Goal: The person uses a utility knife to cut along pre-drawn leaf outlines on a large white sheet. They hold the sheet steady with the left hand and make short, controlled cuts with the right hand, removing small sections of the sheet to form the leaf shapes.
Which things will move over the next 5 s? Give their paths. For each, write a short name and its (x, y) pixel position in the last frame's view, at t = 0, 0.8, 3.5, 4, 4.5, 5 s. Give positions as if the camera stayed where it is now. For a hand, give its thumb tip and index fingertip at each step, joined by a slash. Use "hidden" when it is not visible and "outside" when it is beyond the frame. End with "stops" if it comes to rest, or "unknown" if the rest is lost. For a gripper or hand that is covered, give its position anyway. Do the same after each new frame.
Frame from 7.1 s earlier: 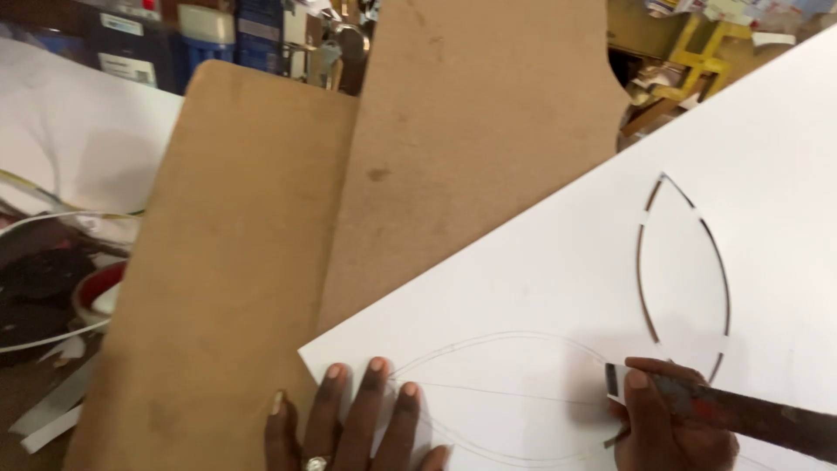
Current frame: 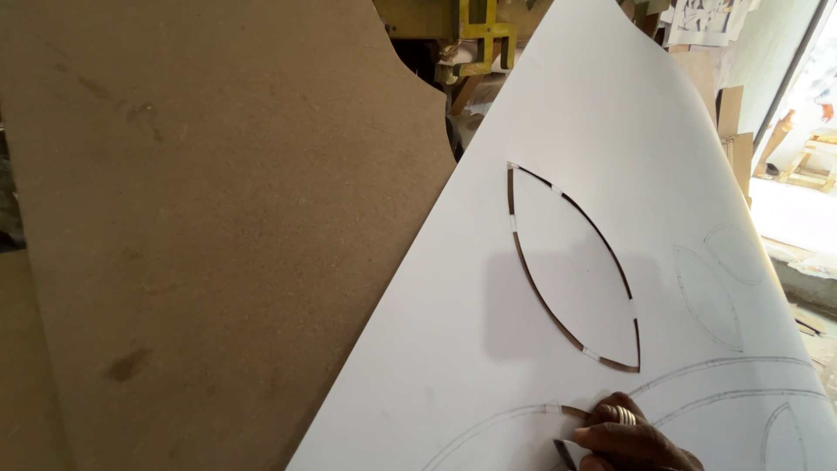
flat metal cutting knife: hidden (606, 444) hidden (604, 436) (583, 413) (696, 411)

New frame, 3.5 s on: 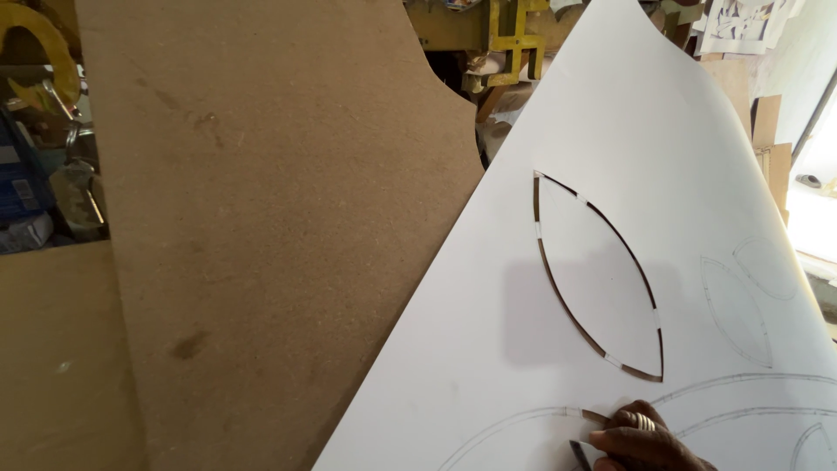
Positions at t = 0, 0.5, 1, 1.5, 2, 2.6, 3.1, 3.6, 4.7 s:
flat metal cutting knife: hidden (614, 441) (593, 415) (707, 415) (802, 401) (797, 461) outside outside outside
large white sheet with leaf outlines: (612, 275) (612, 275) (612, 275) (612, 275) (697, 233) (584, 268) (728, 270) stops
small white paper scrap: hidden hidden outside outside (353, 464) outside outside outside outside

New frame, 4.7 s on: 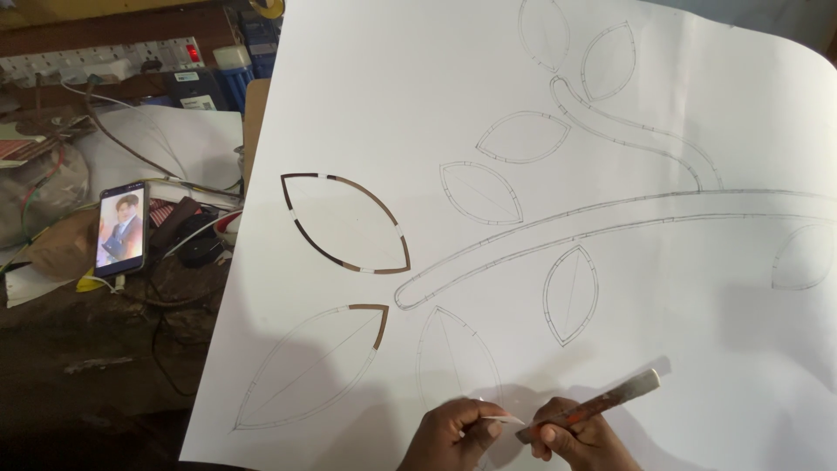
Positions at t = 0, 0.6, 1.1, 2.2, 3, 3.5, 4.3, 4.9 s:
flat metal cutting knife: (591, 407) (583, 404) (581, 400) (571, 404) (574, 406) (577, 408) (553, 375) (551, 383)
small white paper scrap: (504, 420) (514, 419) (521, 416) (526, 429) (527, 426) (532, 432) (532, 410) (520, 414)
left hand: (499, 429)/(504, 420) (515, 444)/(516, 424) (524, 428)/(527, 432) (523, 430)/(520, 438) (497, 395)/(520, 438) (529, 437)/(515, 449) (522, 414)/(521, 427) (519, 412)/(513, 427)
right hand: (545, 421)/(538, 434) (538, 415)/(533, 424) (534, 415)/(532, 421) (555, 401)/(539, 407) (547, 413)/(537, 410) (539, 419)/(533, 432) (542, 412)/(529, 413) (532, 416)/(526, 412)

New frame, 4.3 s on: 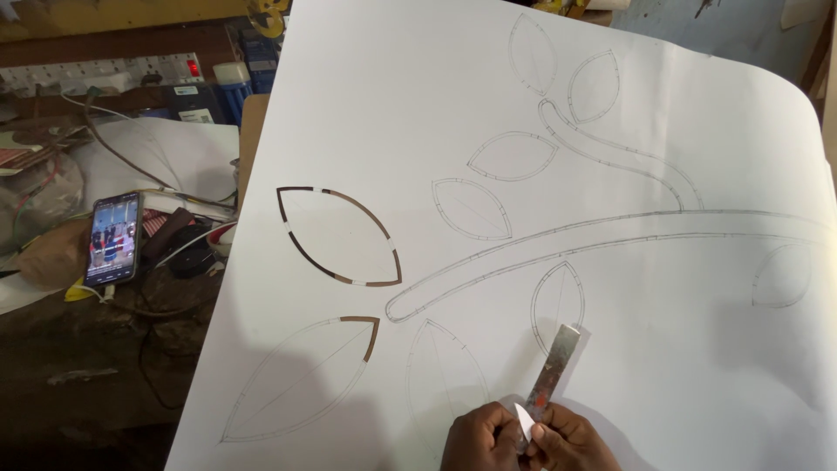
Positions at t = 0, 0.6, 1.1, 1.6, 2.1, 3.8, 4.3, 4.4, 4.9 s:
flat metal cutting knife: (545, 386) (544, 395) (565, 399) (558, 397) (560, 396) (616, 431) (570, 426) (577, 418) (664, 386)
large white sheet with leaf outlines: (513, 250) (513, 250) (513, 250) (513, 250) (513, 250) (513, 250) (532, 251) (532, 246) (495, 239)
small white paper scrap: (524, 421) (512, 426) (515, 436) (518, 447) (524, 435) hidden hidden hidden hidden
left hand: (514, 426)/(514, 439) (511, 423)/(506, 439) (522, 432)/(515, 431) (518, 430)/(513, 436) (518, 437)/(510, 440) (468, 419)/(464, 411) (429, 400)/(414, 356) (433, 400)/(416, 354) (444, 394)/(419, 346)
right hand: (535, 423)/(522, 425) (525, 428)/(519, 424) (528, 433)/(519, 430) (527, 431)/(522, 429) (532, 431)/(520, 418) (568, 418)/(561, 413) (552, 418)/(559, 410) (560, 411)/(570, 405) (598, 359)/(603, 349)

